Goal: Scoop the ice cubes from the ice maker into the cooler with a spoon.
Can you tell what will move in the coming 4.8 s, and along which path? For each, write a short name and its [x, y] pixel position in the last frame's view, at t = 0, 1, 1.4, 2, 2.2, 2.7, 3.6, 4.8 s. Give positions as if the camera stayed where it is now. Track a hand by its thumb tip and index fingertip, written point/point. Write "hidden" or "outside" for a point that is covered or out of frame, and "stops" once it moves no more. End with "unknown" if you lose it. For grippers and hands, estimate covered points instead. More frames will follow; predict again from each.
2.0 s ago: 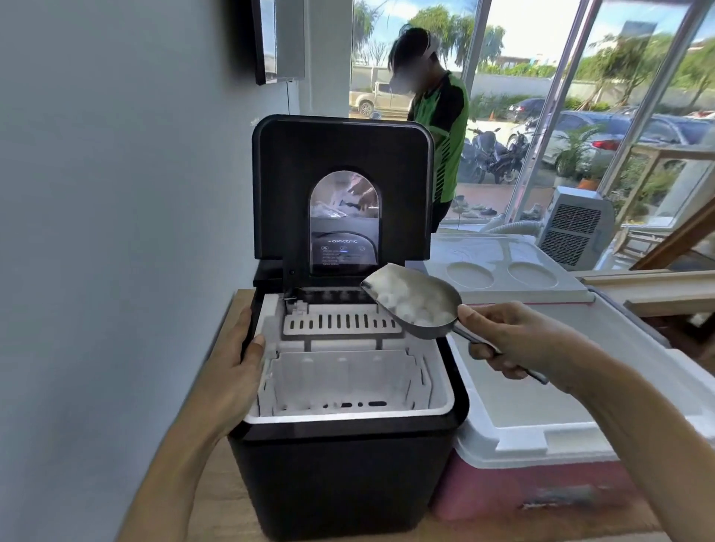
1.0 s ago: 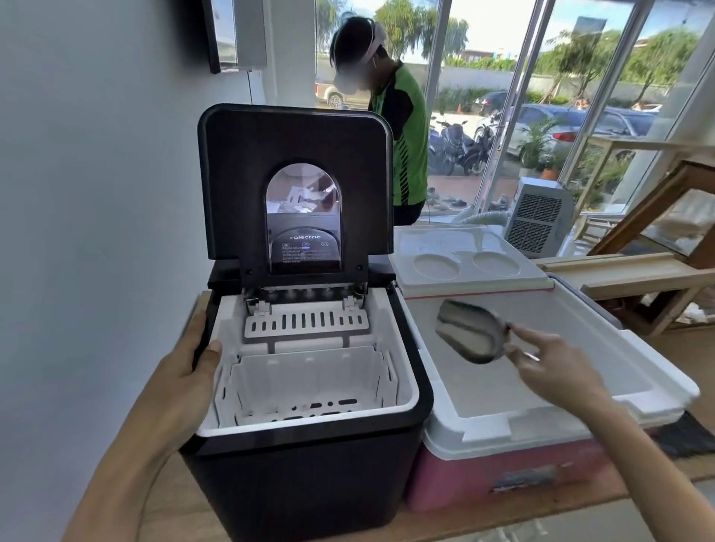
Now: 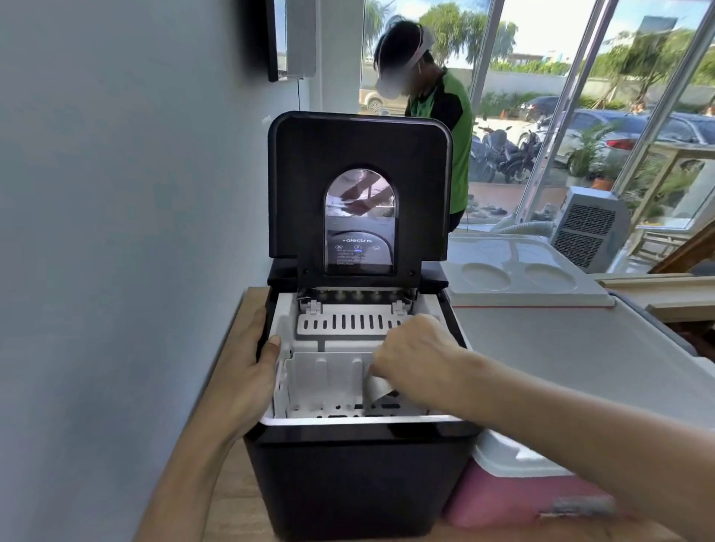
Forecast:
metal ice scoop: [380, 388] [407, 396] [362, 381] [354, 397] [347, 402] [343, 388] [368, 334] [529, 339]
scoopful of ice cubes: hidden hidden hidden [314, 404] [310, 405] [311, 400] [345, 327] hidden
right hand: [401, 356]/[387, 366] [368, 357]/[364, 357] [369, 355]/[389, 353] [380, 397]/[401, 409] [376, 398]/[392, 418] [362, 375]/[386, 397] [392, 322]/[406, 351] [568, 356]/[555, 328]

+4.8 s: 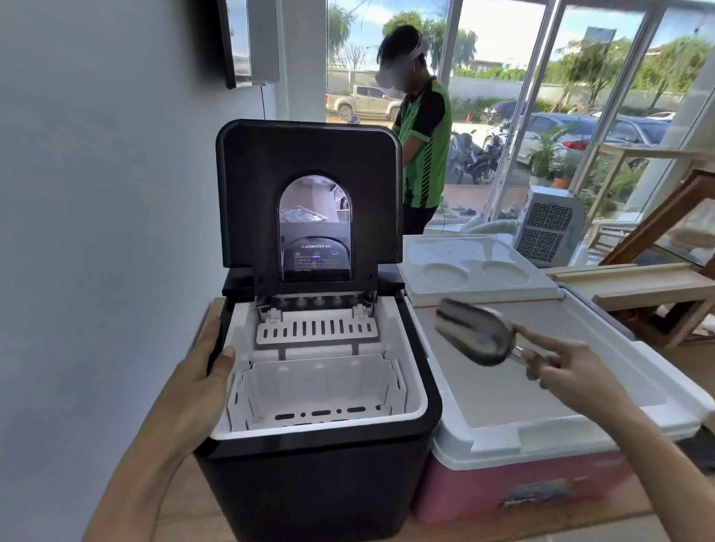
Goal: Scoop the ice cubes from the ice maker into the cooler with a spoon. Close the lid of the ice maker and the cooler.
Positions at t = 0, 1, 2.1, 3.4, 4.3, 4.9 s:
metal ice scoop: [483, 334] [302, 411] [295, 412] hidden hidden hidden
black ice maker lid: [312, 203] [312, 203] [316, 204] [318, 328] [306, 326] [306, 326]
left hand: [233, 341]/[225, 297] [230, 343]/[221, 305] [292, 125]/[286, 106] [345, 398]/[306, 351] [438, 277]/[410, 262] [411, 255]/[391, 253]
right hand: [519, 348]/[507, 322] [371, 394]/[332, 406] [335, 138]/[341, 112] [402, 401]/[391, 346] [535, 275]/[540, 271] [530, 259]/[531, 267]

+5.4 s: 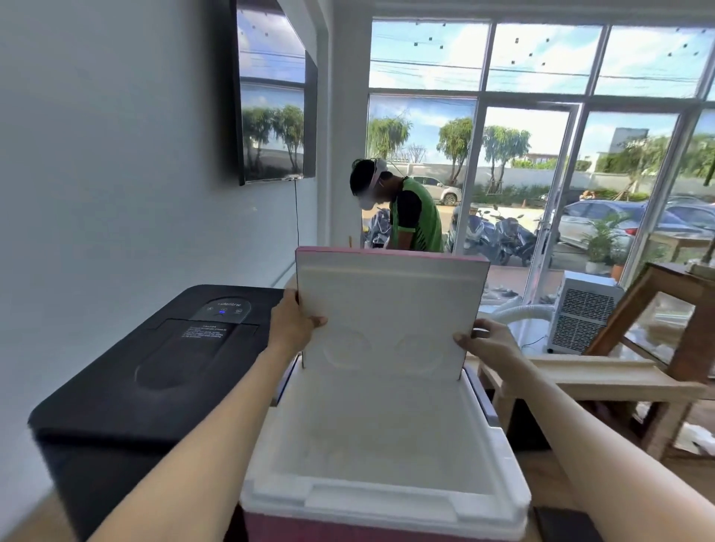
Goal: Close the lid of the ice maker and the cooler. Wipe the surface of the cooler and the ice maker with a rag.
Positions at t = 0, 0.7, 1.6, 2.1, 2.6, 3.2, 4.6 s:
pink and white cooler lid: [388, 313] [388, 428] [384, 441] stops
dark gray rag: [567, 525] [567, 525] [567, 525] [567, 525] [567, 525] outside [449, 417]
left hand: [324, 321]/[308, 302] [279, 479]/[283, 434] [438, 491]/[391, 450] [608, 507]/[562, 460] outside outside [417, 419]/[424, 399]
right hand: [454, 343]/[458, 334] [503, 499]/[487, 449] [557, 517]/[557, 460] outside/[656, 503] outside outside [502, 431]/[484, 414]

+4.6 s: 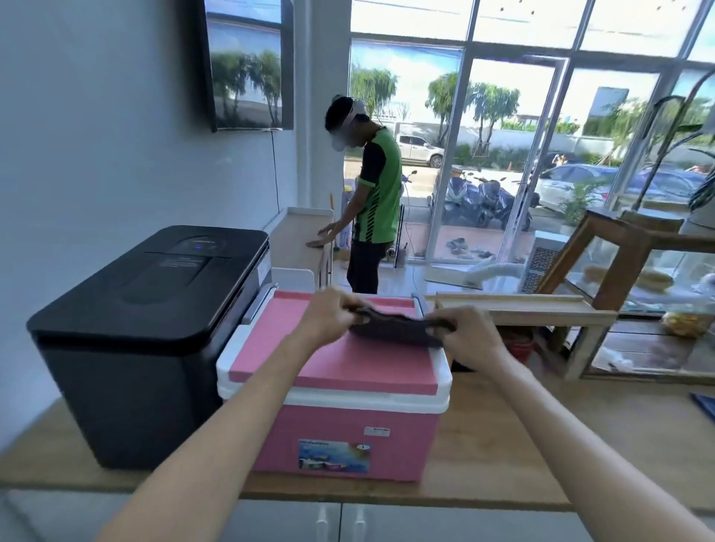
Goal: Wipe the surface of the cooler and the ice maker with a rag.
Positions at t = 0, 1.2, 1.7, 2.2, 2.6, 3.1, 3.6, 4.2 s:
dark gray rag: [397, 327] [326, 299] [372, 347] [350, 299] [318, 327] [310, 354] [257, 328] [161, 293]
left hand: [366, 323]/[373, 309] [267, 332]/[263, 311] [260, 334]/[259, 312] [269, 328]/[262, 310] [282, 339]/[282, 311] [262, 408]/[277, 368] [214, 303]/[217, 299] [124, 315]/[139, 298]
right hand: [433, 331]/[420, 319] [316, 319]/[305, 293] [380, 384]/[348, 353] [337, 319]/[326, 296] [303, 360]/[284, 331] [347, 375]/[325, 357] [291, 283]/[280, 279] [216, 325]/[192, 314]

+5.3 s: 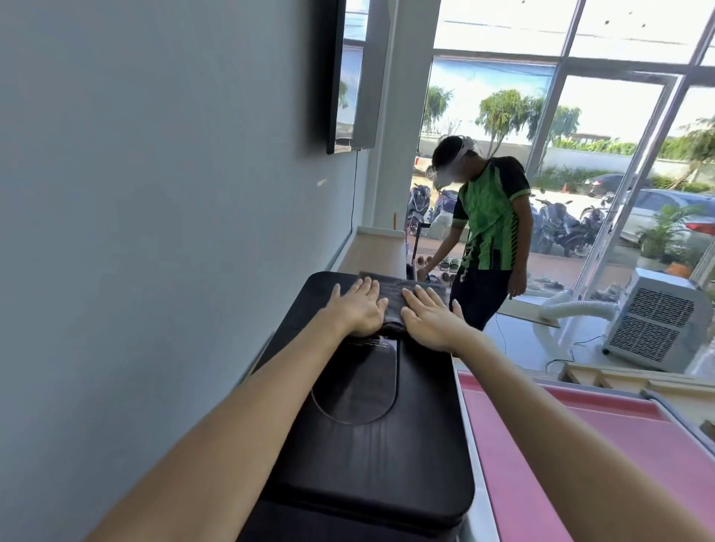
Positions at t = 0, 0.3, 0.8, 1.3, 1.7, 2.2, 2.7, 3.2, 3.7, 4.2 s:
dark gray rag: [397, 302] [366, 288] [333, 337] [334, 417] [360, 460] outside outside outside outside outside
left hand: [383, 298]/[373, 278] [346, 286]/[339, 270] [306, 341]/[298, 313] [305, 429]/[283, 383] outside/[298, 467] outside outside outside outside outside
right hand: [404, 307]/[405, 287] [367, 295]/[371, 277] [340, 354]/[342, 322] [357, 483]/[354, 418] outside/[405, 499] outside outside outside outside outside

